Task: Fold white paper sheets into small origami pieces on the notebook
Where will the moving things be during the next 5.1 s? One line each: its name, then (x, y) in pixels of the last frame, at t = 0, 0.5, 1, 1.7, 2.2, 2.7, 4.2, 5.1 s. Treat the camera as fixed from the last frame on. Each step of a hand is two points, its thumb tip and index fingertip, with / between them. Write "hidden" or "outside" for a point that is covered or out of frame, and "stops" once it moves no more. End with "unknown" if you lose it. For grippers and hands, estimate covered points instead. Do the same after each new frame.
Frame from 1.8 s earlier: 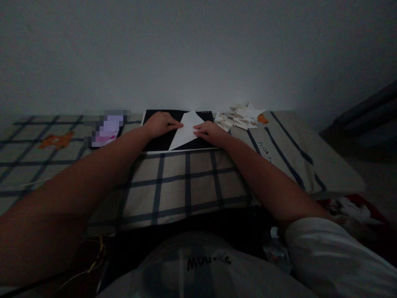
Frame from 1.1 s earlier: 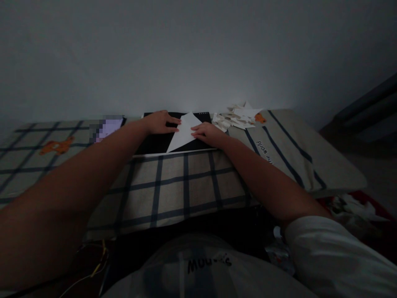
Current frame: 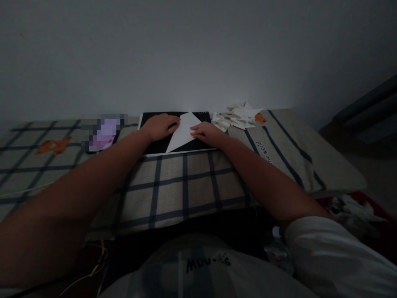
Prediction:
folded white paper sheet: (185, 132) (185, 131) (185, 132) (186, 132) (188, 138) (189, 143) (186, 142) (191, 127)
left hand: (178, 127)/(180, 125) (174, 134)/(180, 131) (171, 148)/(181, 129) (182, 138)/(180, 131) (179, 138)/(183, 136) (184, 141)/(186, 137) (180, 140)/(185, 139) (183, 135)/(183, 122)
right hand: (193, 137)/(189, 138) (193, 136)/(189, 139) (193, 136)/(190, 139) (193, 138)/(190, 140) (193, 137)/(188, 135) (194, 138)/(187, 129) (194, 153)/(187, 143) (199, 128)/(197, 112)

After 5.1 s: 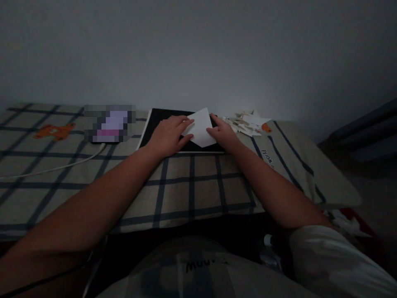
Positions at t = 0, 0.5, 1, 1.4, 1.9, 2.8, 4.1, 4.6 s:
folded white paper sheet: (199, 128) (194, 135) (193, 134) (194, 134) stops
left hand: (191, 135)/(192, 122) (189, 137)/(189, 124) (186, 141)/(187, 135) (187, 139)/(187, 140) (185, 140)/(186, 136) (183, 135)/(185, 125) (207, 157)/(198, 139) (206, 156)/(198, 137)
right hand: (207, 130)/(206, 114) (207, 138)/(200, 139) (200, 150)/(197, 146) (203, 144)/(200, 146) (205, 134)/(199, 127) (204, 136)/(197, 130) (202, 137)/(196, 137) (204, 136)/(197, 136)

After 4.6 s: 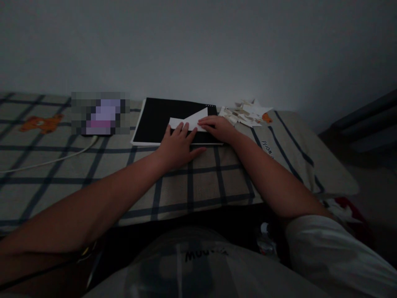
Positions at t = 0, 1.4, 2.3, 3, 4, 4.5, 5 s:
left hand: (204, 147)/(196, 128) (203, 146)/(196, 128) (204, 148)/(196, 128) (203, 147)/(197, 128) (203, 148)/(198, 130) (202, 148)/(190, 128) (195, 143)/(176, 128)

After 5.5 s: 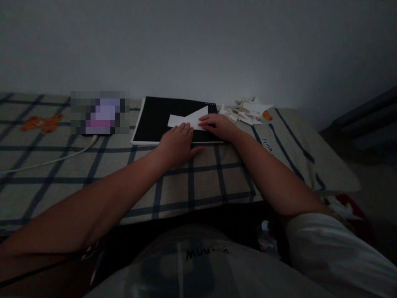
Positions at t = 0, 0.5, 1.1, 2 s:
folded white paper sheet: (193, 120) (193, 121) (195, 129) (196, 126)
left hand: (203, 146)/(192, 128) (206, 149)/(202, 134) (187, 132)/(185, 132) (189, 132)/(190, 130)

